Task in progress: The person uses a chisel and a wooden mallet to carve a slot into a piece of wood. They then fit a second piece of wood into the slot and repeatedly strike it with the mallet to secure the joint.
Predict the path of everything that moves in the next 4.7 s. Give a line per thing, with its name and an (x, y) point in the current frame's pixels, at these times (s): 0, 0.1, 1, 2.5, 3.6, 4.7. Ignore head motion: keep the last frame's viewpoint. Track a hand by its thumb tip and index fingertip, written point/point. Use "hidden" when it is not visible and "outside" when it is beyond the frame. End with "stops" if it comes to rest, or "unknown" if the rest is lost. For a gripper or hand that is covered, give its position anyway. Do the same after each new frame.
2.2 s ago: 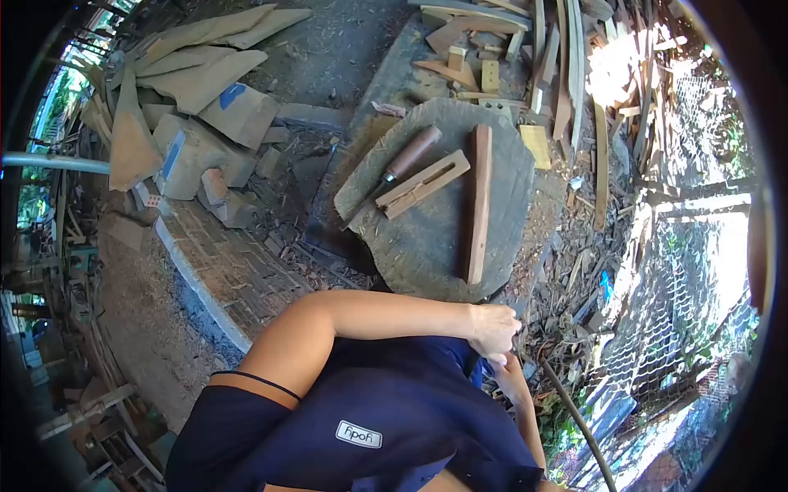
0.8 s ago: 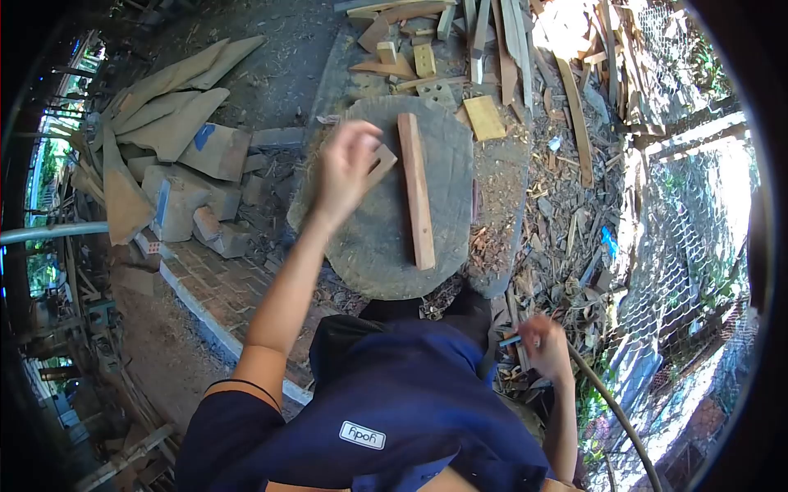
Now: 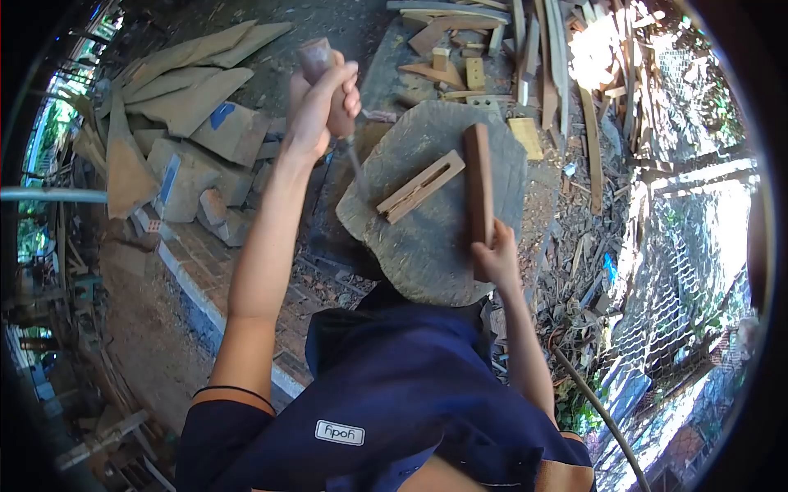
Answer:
wood-handled chisel: (337, 113) (344, 126) (358, 140) (376, 136) (421, 137) (413, 127)
long wooden bar mallet: (480, 199) (493, 208) (495, 225) (493, 227) (474, 74) (423, 130)
left hand: (357, 70)/(349, 71) (350, 68)/(342, 72) (342, 95)/(335, 97) (385, 100)/(383, 114) (453, 122)/(422, 111) (443, 112)/(432, 127)
right hand: (477, 244)/(491, 219) (489, 247)/(483, 232) (491, 259)/(485, 253) (500, 254)/(492, 239) (529, 176)/(535, 98) (446, 182)/(451, 138)

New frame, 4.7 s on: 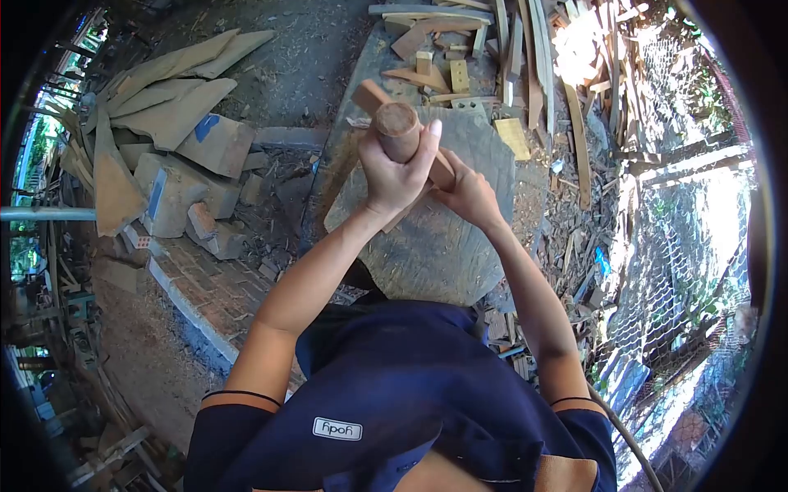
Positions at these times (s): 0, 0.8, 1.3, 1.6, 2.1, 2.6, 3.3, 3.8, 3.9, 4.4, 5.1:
wood-handled chisel: (399, 138) (369, 111) (333, 116) (330, 115) (352, 108) (339, 111) (307, 154) (284, 161) (280, 153) (299, 129) (323, 104)
long wooden bar mallet: (409, 138) (401, 128) (383, 128) (401, 95) (339, 25) (364, 74) (397, 113) (397, 114) (396, 113) (396, 112) (375, 1)
slotted wooden piece: (412, 199) (395, 166) (394, 166) (391, 160) stops
left hand: (429, 122)/(418, 137) (397, 88)/(385, 93) (353, 80)/(344, 94) (340, 81)/(329, 91) (376, 85)/(352, 73) (357, 82)/(339, 80) (288, 136)/(286, 140) (251, 137)/(252, 146) (243, 121)/(245, 135) (300, 87)/(291, 106) (341, 81)/(318, 80)
right hand: (434, 189)/(437, 145) (423, 160)/(422, 133) (427, 164)/(425, 137) (415, 142)/(427, 130) (423, 81)/outside (429, 135)/(426, 76) (422, 161)/(430, 126) (423, 157)/(433, 125) (420, 157)/(430, 126) (417, 156)/(430, 127) (348, 49)/outside

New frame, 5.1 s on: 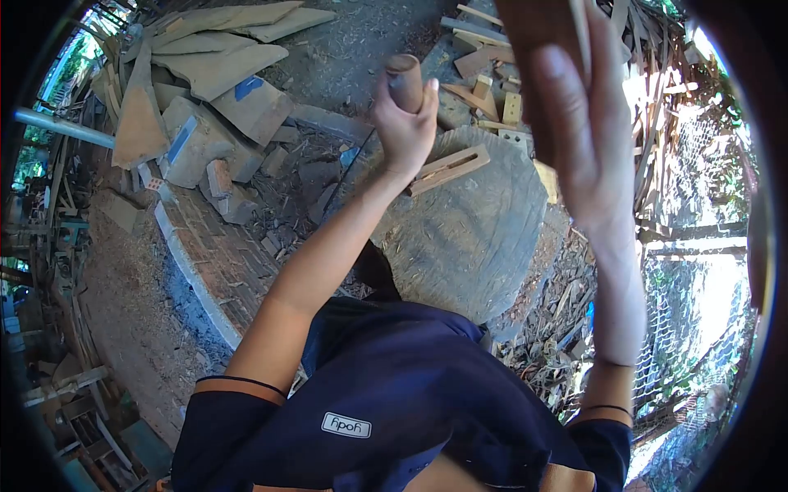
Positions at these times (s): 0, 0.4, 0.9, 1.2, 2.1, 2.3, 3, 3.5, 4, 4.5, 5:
wood-handled chisel: (408, 98) (421, 113) (391, 99) (359, 120) (402, 101) (442, 101) (441, 111) (421, 126) (327, 144) (370, 111) (449, 106)
long wooden bar mallet: (544, 43) (432, 62) (464, 124) (468, 127) (468, 128) (470, 131) (527, 87) (469, 124) (468, 124) (477, 109) (487, 90)
left hand: (432, 83)/(410, 75) (455, 99)/(425, 81) (419, 77)/(401, 82) (356, 87)/(349, 94) (415, 68)/(400, 76) (471, 92)/(452, 75) (468, 102)/(450, 88) (455, 116)/(440, 120) (305, 113)/(308, 122) (381, 76)/(370, 88) (478, 104)/(463, 90)
right hand: (520, 74)/(521, 15) (499, 131)/(499, 88) (479, 171)/(491, 153) (480, 176)/(495, 171) (478, 178)/(495, 173) (484, 171)/(499, 167) (526, 145)/(538, 81) (481, 166)/(494, 140) (481, 175)/(493, 149) unknown

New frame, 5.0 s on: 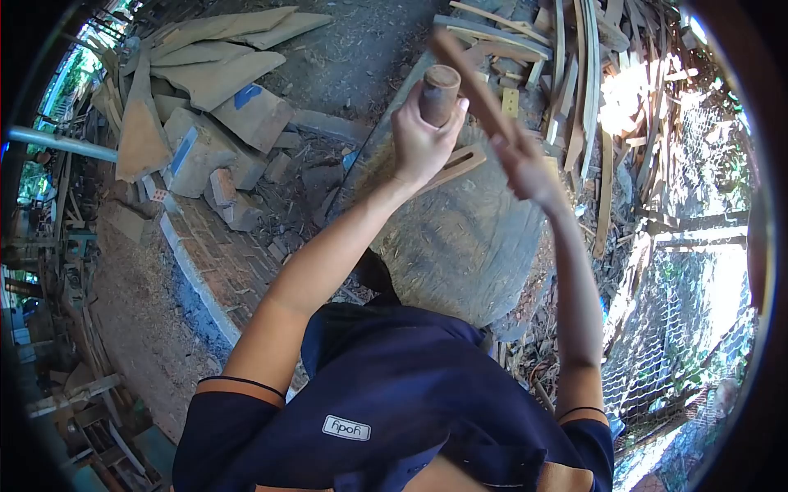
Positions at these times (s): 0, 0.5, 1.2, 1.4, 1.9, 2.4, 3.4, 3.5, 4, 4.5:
wood-handled chisel: (436, 108) (425, 105) (381, 105) (348, 131) (363, 110) (404, 107) (420, 103) (410, 99) (362, 116) (375, 102)
long wooden bar mallet: (477, 89) (531, 51) (456, 128) (457, 128) (458, 127) (460, 129) (456, 73) (480, 56) (461, 128) (461, 128)
left hand: (464, 104)/(450, 91) (450, 102)/(434, 87) (405, 78)/(385, 82) (342, 96)/(337, 106) (355, 75)/(353, 87) (428, 80)/(404, 82) (449, 92)/(431, 80) (432, 87)/(420, 91) (357, 85)/(350, 92) (377, 65)/(367, 76)
right hand: (494, 136)/(508, 122) (553, 116)/(553, 54) (474, 179)/(484, 144) (473, 179)/(485, 143) (474, 180)/(487, 144) (473, 181)/(486, 146) (508, 155)/(507, 91) (505, 141)/(510, 98) (476, 179)/(488, 145) (476, 181)/(489, 146)

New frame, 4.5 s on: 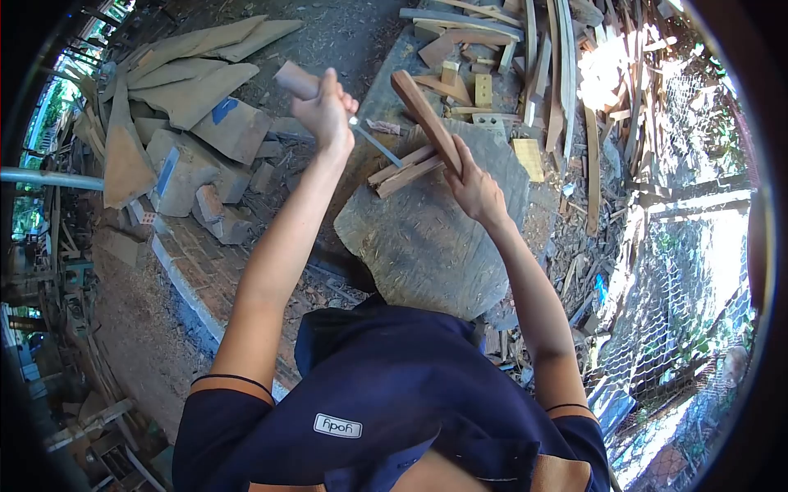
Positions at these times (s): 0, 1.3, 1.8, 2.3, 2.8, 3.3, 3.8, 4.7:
wood-handled chisel: (335, 107) (404, 100) (337, 113) (321, 119) (355, 96) (361, 96) (370, 93) (389, 83)
long wooden bar mallet: (428, 121) (440, 68) (436, 110) stops
left hand: (333, 69)/(324, 81) (432, 89)/(411, 79) (348, 84)/(335, 95) (307, 91)/(305, 102) (362, 62)/(351, 75) (375, 64)/(364, 76) (393, 62)/(378, 79) (412, 65)/(392, 67)
right hand: (449, 173)/(459, 136) (487, 120)/(499, 32) (450, 163)/(461, 128) unknown

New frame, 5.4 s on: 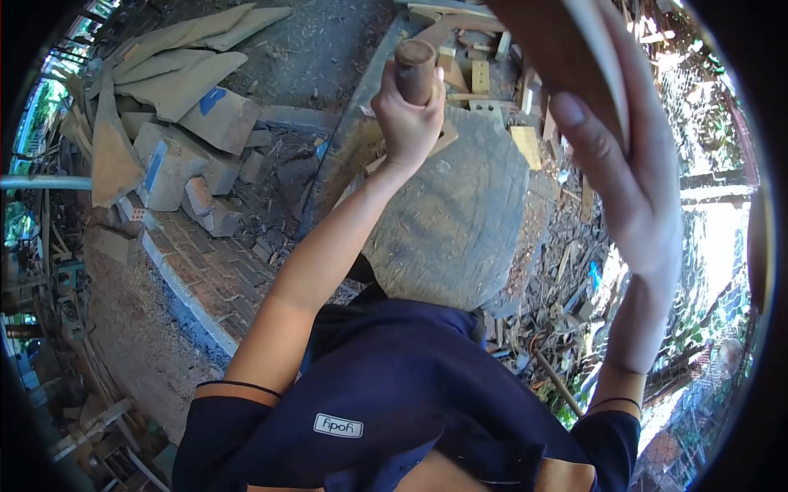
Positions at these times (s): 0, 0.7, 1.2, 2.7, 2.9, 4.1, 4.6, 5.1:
wood-handled chisel: (414, 84) (323, 128) (309, 113) (398, 77) (390, 82) (338, 125) (307, 108) (352, 86)
long wooden bar mallet: (566, 49) (422, 104) (423, 102) (546, 44) (389, 48) (424, 108) stops
left hand: (444, 76)/(418, 63) (320, 100)/(316, 109) (293, 80)/(289, 89) (423, 68)/(397, 55) (420, 66)/(389, 44) (352, 96)/(335, 106) (293, 74)/(294, 88) (358, 47)/(351, 67)
right hand: (567, 102)/(560, 11) (444, 155)/(453, 116) (446, 155)/(455, 116) (567, 37)/outside (472, 123)/(471, 66) (446, 157)/(454, 121) stops

